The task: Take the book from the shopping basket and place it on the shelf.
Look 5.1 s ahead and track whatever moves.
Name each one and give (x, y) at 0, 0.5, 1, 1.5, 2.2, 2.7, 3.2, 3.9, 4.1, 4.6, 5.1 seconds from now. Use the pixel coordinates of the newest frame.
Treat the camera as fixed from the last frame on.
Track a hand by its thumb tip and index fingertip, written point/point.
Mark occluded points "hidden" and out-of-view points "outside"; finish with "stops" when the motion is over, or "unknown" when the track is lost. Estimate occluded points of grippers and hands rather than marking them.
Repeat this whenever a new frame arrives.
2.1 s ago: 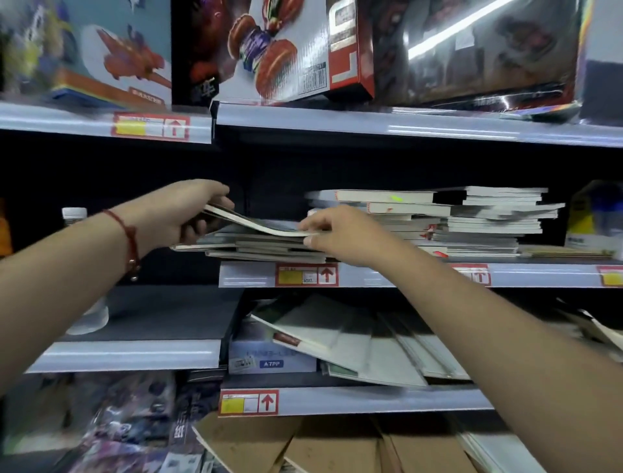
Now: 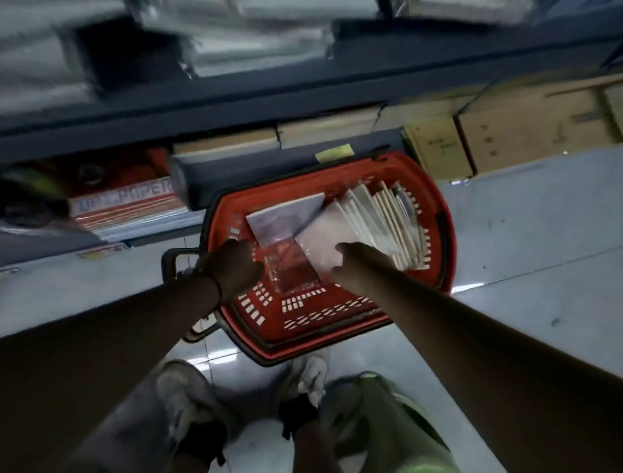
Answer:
blue book with Xi'an bell tower cover: (285, 220) (297, 220) (300, 225) (310, 225) hidden hidden hidden hidden hidden hidden hidden
left hand: (264, 263)/(263, 254) (267, 232)/(250, 217) (264, 229)/(262, 233) (176, 181)/(198, 171) unknown
right hand: (334, 268)/(340, 250) (331, 248)/(334, 232) (341, 252)/(348, 233) (356, 274)/(356, 242) unknown

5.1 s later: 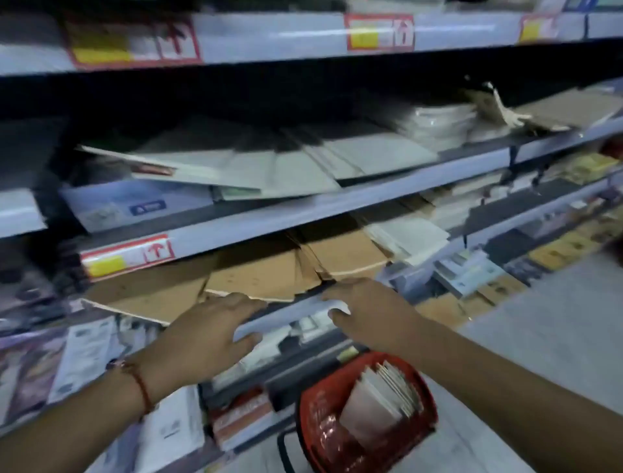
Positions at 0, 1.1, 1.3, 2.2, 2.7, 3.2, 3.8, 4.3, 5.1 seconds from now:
pale blue notebook with fan illustration: hidden hidden hidden (384, 394) (385, 400) (425, 372) (529, 295) (579, 196) outside
left hand: (265, 335)/(270, 304) (395, 381)/(392, 370) (397, 380)/(394, 364) (382, 394)/(381, 376) (375, 396)/(371, 391) (411, 352)/(411, 351) (480, 299)/(485, 293) (548, 209)/(550, 203) outside
right hand: (331, 303)/(317, 292) (409, 396)/(409, 395) (405, 393)/(406, 389) (395, 408)/(399, 405) (405, 407)/(405, 406) (458, 359)/(453, 363) (550, 329)/(539, 317) (611, 234)/(601, 224) outside

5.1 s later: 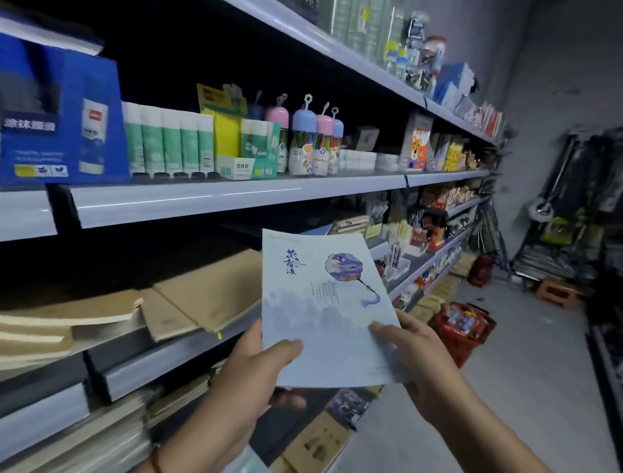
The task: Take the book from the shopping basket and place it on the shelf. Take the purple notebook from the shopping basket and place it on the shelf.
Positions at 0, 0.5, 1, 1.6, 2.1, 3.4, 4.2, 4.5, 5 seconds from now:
pale blue notebook with fan illustration: (329, 307) (318, 239) (311, 229) (305, 234) (320, 236) stops
left hand: (299, 339)/(303, 316) (305, 256)/(308, 246) (305, 235)/(293, 224) (306, 233)/(282, 222) (269, 431)/(247, 411) outside outside outside outside
right hand: (372, 330)/(363, 314) (352, 248)/(343, 240) (329, 224)/(328, 220) (324, 227)/(320, 225) (303, 365)/(283, 364) outside outside outside outside

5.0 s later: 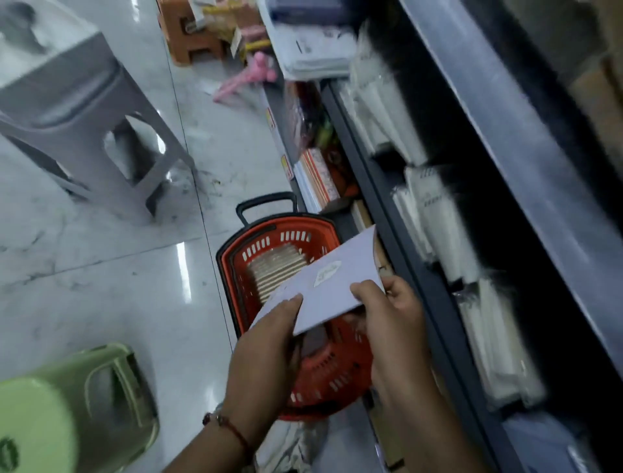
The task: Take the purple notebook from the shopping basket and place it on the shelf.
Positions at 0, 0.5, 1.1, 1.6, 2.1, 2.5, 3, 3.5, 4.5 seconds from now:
purple notebook with oval emblem: (321, 286) (343, 313) hidden hidden hidden hidden hidden hidden hidden
left hand: (308, 340)/(305, 289) (165, 345)/(209, 312) unknown
right hand: (353, 286)/(356, 285) (455, 429)/(435, 350) unknown

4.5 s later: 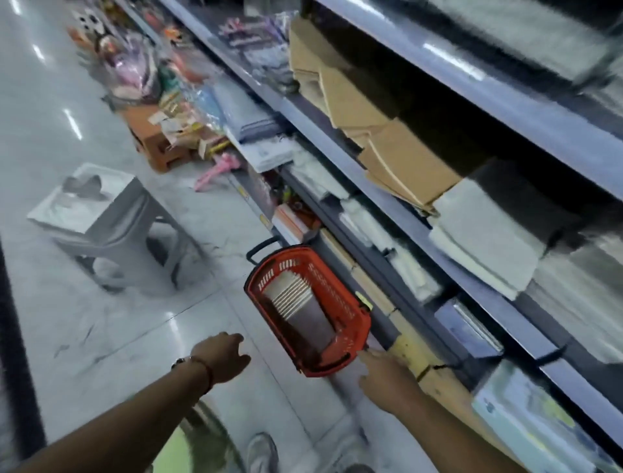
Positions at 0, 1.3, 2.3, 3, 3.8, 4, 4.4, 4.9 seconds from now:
white notebook with blue-gray band: (313, 327) (303, 314) (313, 247) (368, 167) outside hidden hidden hidden
left hand: (253, 353)/(243, 335) (300, 323)/(296, 321) (290, 272)/(299, 257) (335, 167)/(350, 170) outside unknown
right hand: (360, 373)/(354, 349) (313, 315)/(310, 308) (310, 240)/(308, 245) (406, 192)/(402, 184) unknown

